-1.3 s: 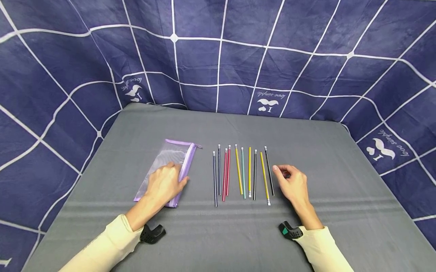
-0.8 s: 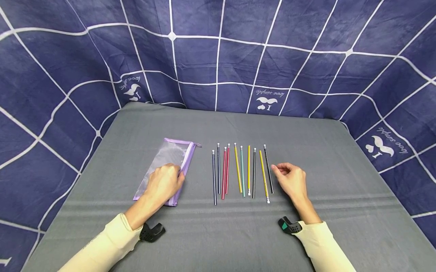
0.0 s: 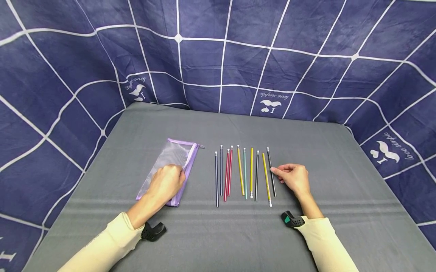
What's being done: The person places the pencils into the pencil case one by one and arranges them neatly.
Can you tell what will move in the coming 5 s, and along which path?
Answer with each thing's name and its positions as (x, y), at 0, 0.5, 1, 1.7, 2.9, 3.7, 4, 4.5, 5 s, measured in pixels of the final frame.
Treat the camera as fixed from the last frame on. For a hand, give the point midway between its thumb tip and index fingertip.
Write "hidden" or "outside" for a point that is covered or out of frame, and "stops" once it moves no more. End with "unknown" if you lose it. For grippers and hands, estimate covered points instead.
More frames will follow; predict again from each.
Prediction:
black pencil: (271, 172) (271, 172) (271, 172) (274, 173) (264, 169) (251, 170) (245, 170) (233, 173) (224, 172)
right hand: (274, 171) (273, 172) (271, 172) (272, 172) (264, 169) (250, 170) (244, 171) (231, 173) (223, 174)

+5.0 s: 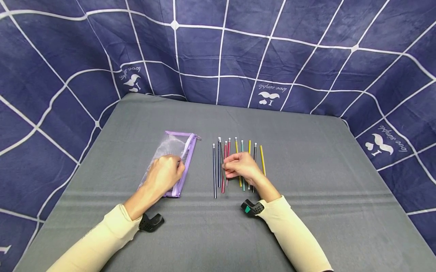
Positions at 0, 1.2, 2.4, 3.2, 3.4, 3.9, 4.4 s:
black pencil: (223, 165) (201, 166) (189, 166) (163, 160) stops
right hand: (221, 167) (197, 167) (185, 165) (179, 161) (180, 161) (188, 159) (195, 156)

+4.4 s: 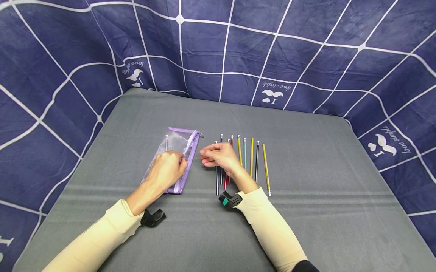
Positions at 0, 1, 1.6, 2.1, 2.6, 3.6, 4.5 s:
right hand: (198, 154) (221, 154) (231, 153) (241, 152) (252, 150) (265, 155) (264, 161)

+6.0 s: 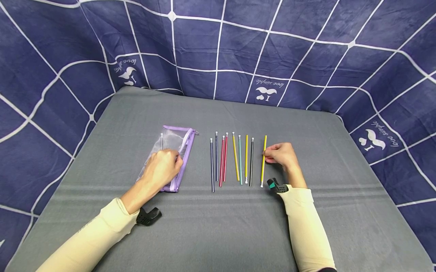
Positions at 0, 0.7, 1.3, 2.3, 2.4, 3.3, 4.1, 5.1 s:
yellow pencil: (264, 161) (262, 159) (257, 158) (238, 157) (237, 158) (221, 158) (204, 158) (187, 160)
right hand: (264, 154) (263, 152) (257, 151) (238, 150) (236, 150) (219, 150) (203, 149) (185, 150)

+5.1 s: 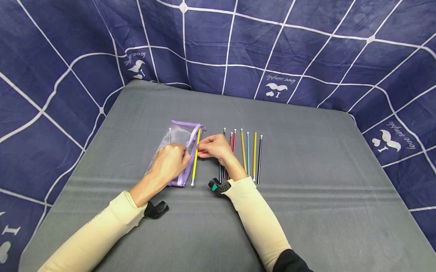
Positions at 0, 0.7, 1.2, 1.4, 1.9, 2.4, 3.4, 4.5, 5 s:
yellow pencil: (196, 156) (189, 154) (175, 151) (169, 149) stops
right hand: (193, 147) (187, 143) (186, 142) (187, 142) (192, 142) (200, 143) (222, 140) (251, 136) (261, 140)

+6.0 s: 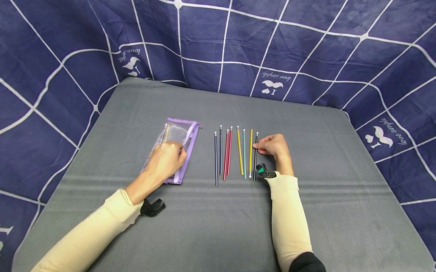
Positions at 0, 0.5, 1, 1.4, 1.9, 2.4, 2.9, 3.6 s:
black pencil: (255, 156) (257, 156) (258, 154) (253, 152) (243, 150) (230, 150) (218, 152) (206, 154)
right hand: (255, 146) (256, 145) (257, 143) (253, 140) (243, 138) (230, 139) (219, 139) (205, 140)

